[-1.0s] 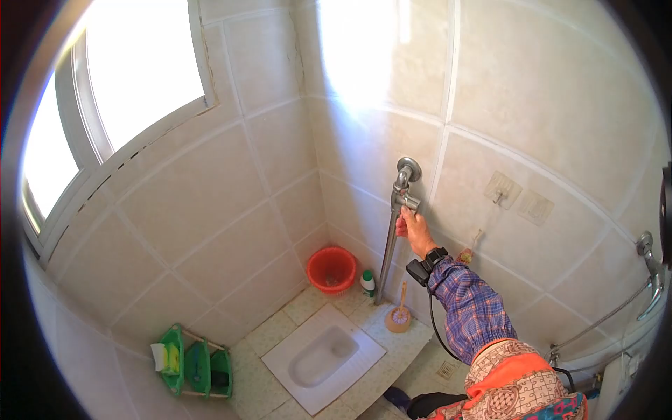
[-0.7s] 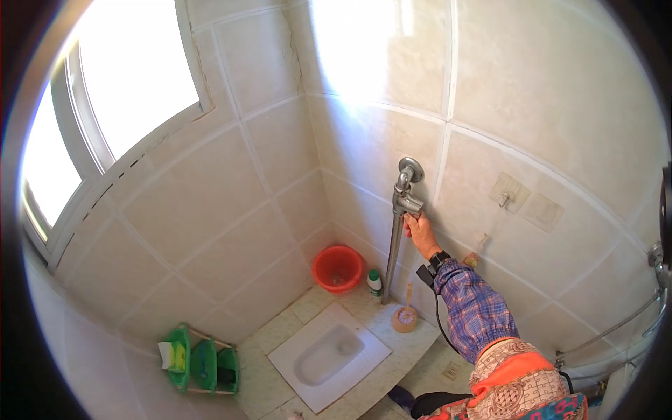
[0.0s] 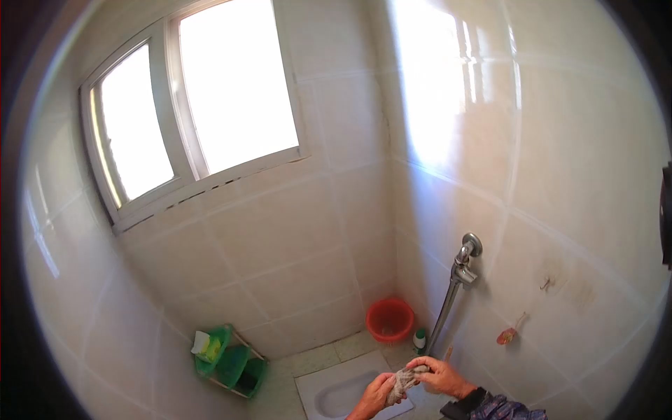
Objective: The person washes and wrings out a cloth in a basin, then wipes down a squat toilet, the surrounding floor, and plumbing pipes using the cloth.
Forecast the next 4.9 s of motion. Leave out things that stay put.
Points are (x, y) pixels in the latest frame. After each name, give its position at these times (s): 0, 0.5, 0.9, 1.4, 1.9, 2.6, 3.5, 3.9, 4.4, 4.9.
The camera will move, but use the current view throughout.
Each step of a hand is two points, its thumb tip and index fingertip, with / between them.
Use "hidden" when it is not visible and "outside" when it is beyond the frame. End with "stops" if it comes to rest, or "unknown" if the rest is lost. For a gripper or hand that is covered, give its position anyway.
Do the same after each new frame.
grey-beige cloth: (403, 382) (371, 397) (343, 406) (347, 409) (351, 412) (346, 405) (446, 270) (456, 260) (457, 277) (442, 295)
left hand: (399, 385)/(400, 379) (358, 391)/(357, 388) (330, 395)/(336, 390) (315, 409)/(312, 393) (306, 398)/(310, 392) (367, 399)/(372, 389) (449, 277)/(454, 264) (465, 269)/(466, 257) (468, 285)/(466, 274) (457, 293)/(454, 289)
right hand: (413, 377)/(408, 369) (390, 410)/(384, 411) (381, 417)/(378, 412) (385, 400)/(377, 397) (380, 398)/(371, 393) outside/(313, 419) (502, 382)/(502, 373) (522, 376)/(521, 372) (517, 375)/(515, 373) (517, 373)/(514, 372)

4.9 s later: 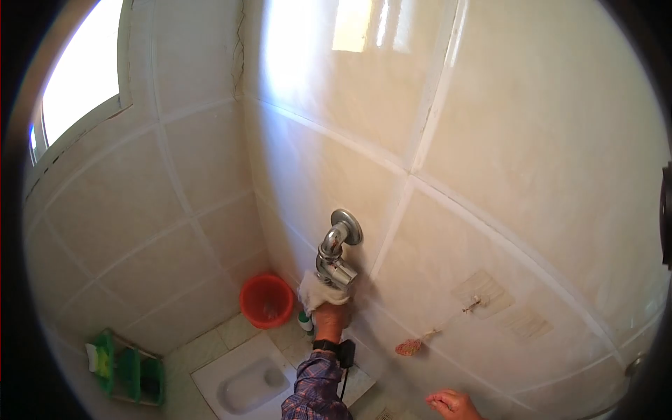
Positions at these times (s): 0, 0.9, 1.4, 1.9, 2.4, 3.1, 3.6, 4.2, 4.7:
grey-beige cloth: (318, 292) (376, 309) (349, 323) (315, 294) (313, 326) (314, 344) (303, 383) outside (289, 410)
left hand: (339, 289)/(334, 282) (403, 328)/(402, 305) (371, 332)/(363, 318) (335, 292)/(329, 281) (328, 327)/(322, 318) (322, 344)/(318, 338) unknown
right hand: (437, 403)/(433, 399) (416, 407)/(413, 405) (431, 407)/(428, 405) (425, 402)/(423, 401) (402, 408)/(401, 409) (400, 411)/(398, 412) unknown

